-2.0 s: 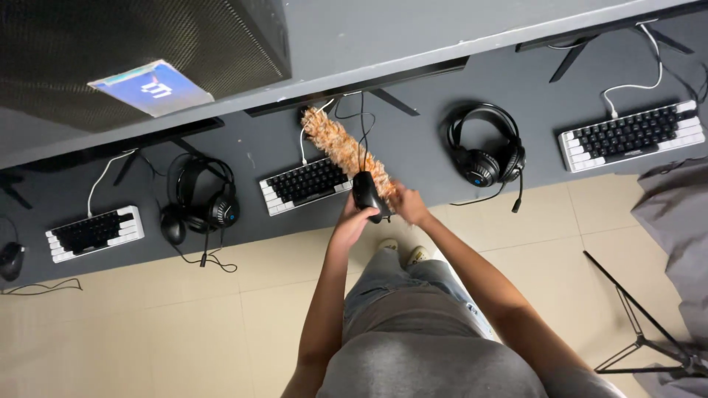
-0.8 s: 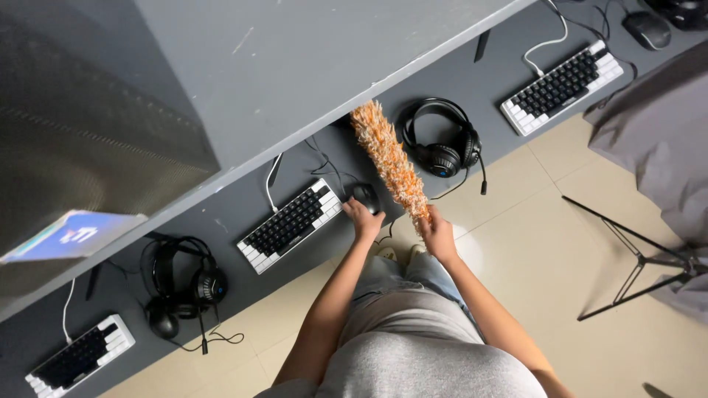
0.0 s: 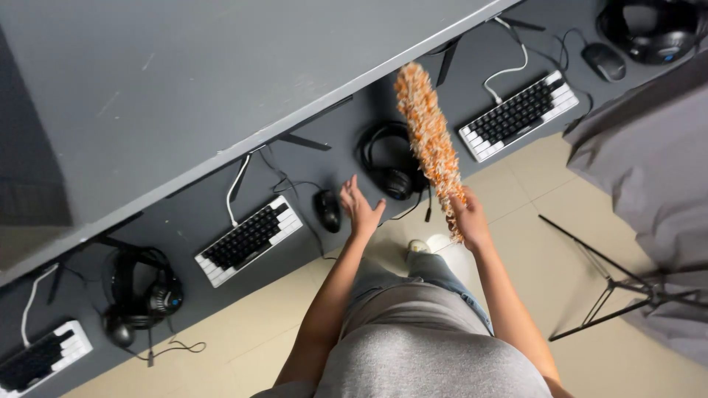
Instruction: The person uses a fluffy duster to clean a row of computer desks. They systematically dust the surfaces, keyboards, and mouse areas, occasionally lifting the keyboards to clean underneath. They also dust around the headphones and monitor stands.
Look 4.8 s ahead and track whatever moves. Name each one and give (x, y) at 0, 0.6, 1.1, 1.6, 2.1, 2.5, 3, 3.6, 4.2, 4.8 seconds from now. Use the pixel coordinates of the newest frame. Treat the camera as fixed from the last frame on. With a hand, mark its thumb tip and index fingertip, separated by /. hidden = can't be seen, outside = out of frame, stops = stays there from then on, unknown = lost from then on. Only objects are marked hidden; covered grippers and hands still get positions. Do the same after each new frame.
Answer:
orange and white fluffy duster: (430, 142) (440, 155) (405, 133) (331, 143) (344, 127) (395, 115) (439, 112) (450, 135) (458, 149) (531, 131)
black headset with microphone: (392, 161) (381, 172) (350, 202) (342, 211) (348, 209) (369, 188) (376, 176) (371, 174) (371, 179) (378, 174)
left hand: (383, 199)/(351, 176) (398, 197)/(373, 185) (359, 232)/(339, 225) (356, 242)/(334, 237) (359, 239)/(338, 233) (384, 213)/(360, 206) (398, 197)/(371, 187) (395, 196)/(365, 183) (383, 192)/(363, 178) (489, 157)/(490, 138)
right hand: (453, 195)/(450, 190) (486, 196)/(483, 189) (436, 185)/(437, 177) (368, 172)/(369, 163) (370, 149)/(372, 141) (422, 150)/(423, 143) (465, 157)/(463, 154) (476, 186)/(478, 183) (482, 202)/(484, 205) (558, 183)/(567, 189)

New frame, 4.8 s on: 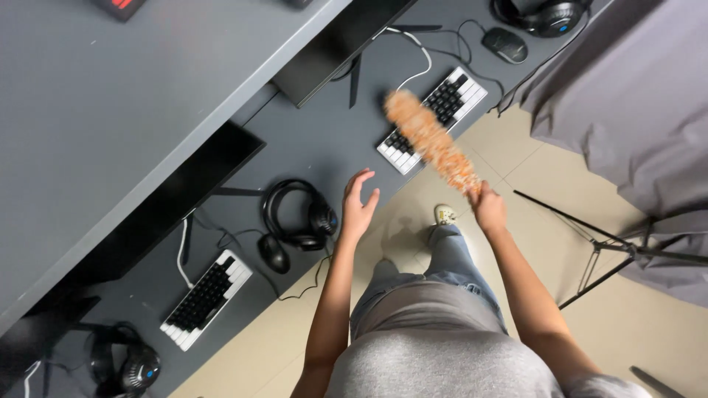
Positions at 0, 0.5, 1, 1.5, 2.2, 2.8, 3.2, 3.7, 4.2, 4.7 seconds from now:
orange and white fluffy duster: (431, 142) (441, 138) (505, 62) (481, 74) (373, 77) (337, 136) (373, 93) (366, 103) (385, 74) (382, 79)
black and white keyboard: (433, 119) (433, 119) (428, 120) (404, 124) (394, 134) (404, 133) stops
left hand: (375, 190)/(369, 173) (414, 139)/(393, 120) (427, 152)/(396, 119) (424, 162)/(385, 145) (418, 179)/(372, 166) (422, 183)/(376, 167) stops
right hand: (467, 187)/(479, 190) (505, 164)/(509, 153) (540, 116)/(547, 118) (524, 121)/(523, 125) (438, 144)/(438, 144) (395, 163)/(388, 150) (413, 136)/(409, 136) (417, 144)/(414, 142) (436, 101)/(431, 95) (424, 82)/(413, 75)

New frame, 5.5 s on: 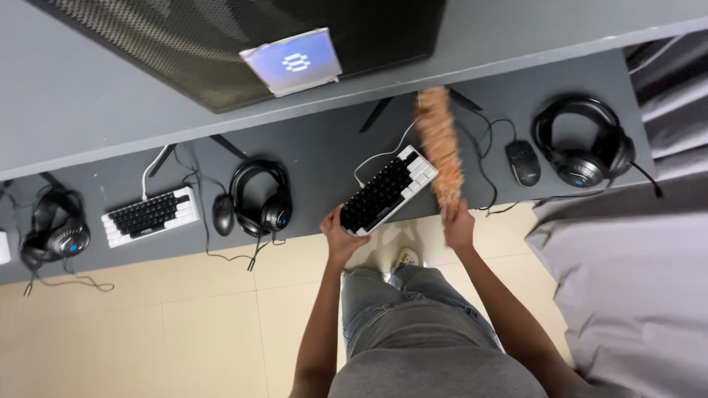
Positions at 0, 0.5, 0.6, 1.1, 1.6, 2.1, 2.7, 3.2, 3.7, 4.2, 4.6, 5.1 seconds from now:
orange and white fluffy duster: (440, 149) (461, 154) (464, 156) (465, 173) (527, 168) (565, 163) (559, 161) (557, 165) (543, 168) (511, 140) (504, 122) (478, 113)
black wired mouse: (523, 163) (523, 163) (523, 163) (523, 163) (523, 161) (522, 160) (514, 163) (507, 165) (484, 163) (456, 171) (460, 174) (460, 178)
left hand: (369, 238)/(343, 204) (363, 226)/(346, 189) (362, 223)/(346, 186) (356, 214)/(345, 174) (446, 192)/(442, 157) (536, 177)/(518, 138) (516, 168)/(499, 151) (520, 182)/(491, 164) (501, 175)/(472, 167) (464, 186)/(453, 175) (470, 189)/(454, 176) (473, 188)/(448, 180)
right hand: (448, 204)/(455, 203) (477, 221)/(481, 217) (476, 226)/(479, 223) (465, 243)/(473, 239) (505, 241)/(508, 242) (573, 241)/(580, 237) (589, 235)/(594, 229) (590, 235)/(594, 230) (577, 235)/(578, 228) (523, 201)/(527, 188) (505, 171)/(508, 163) (490, 151)/(493, 138)

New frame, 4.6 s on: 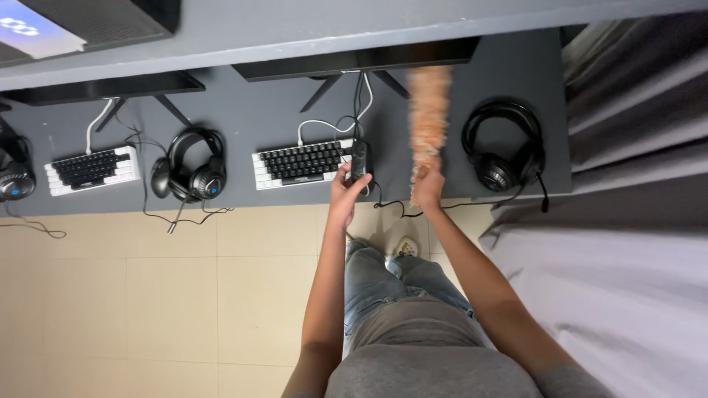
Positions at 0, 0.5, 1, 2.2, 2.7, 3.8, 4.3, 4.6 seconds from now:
orange and white fluffy duster: (428, 116) (402, 103) (424, 112) (563, 126) (574, 150) (489, 94) (499, 101) (563, 95)
black wired mouse: (360, 160) (371, 166) (385, 165) (394, 167) stops
black headset with microphone: (502, 145) (502, 145) (502, 145) (498, 143) (475, 149) (439, 146) (443, 148) (447, 148)
left hand: (368, 177)/(358, 162) (381, 176)/(365, 166) (399, 176)/(373, 164) (510, 194)/(507, 144) (472, 196)/(469, 166) (438, 193)/(425, 163) (442, 193)/(430, 164) (445, 192)/(438, 162)
right hand: (424, 164)/(429, 157) (410, 143)/(414, 130) (426, 139)/(431, 136) (545, 190)/(551, 185) (558, 218)/(567, 216) (497, 131)/(506, 120) (518, 139)/(523, 134) (545, 139)/(557, 128)

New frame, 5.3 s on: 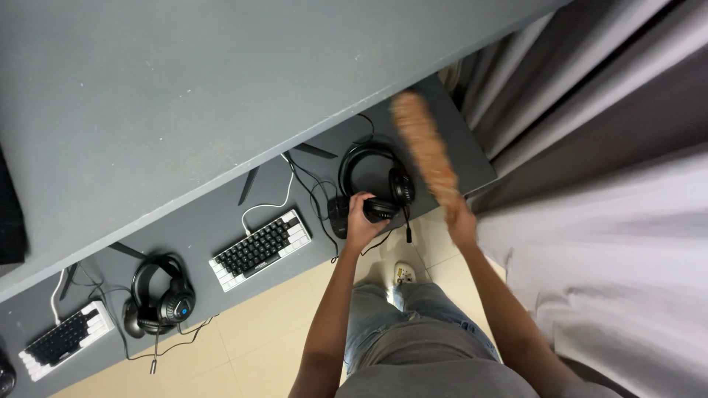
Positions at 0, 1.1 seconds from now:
orange and white fluffy duster: (426, 149) (466, 247)
left hand: (387, 221)/(373, 198) (379, 274)/(382, 259)
right hand: (449, 203)/(453, 197) (444, 284)/(443, 286)

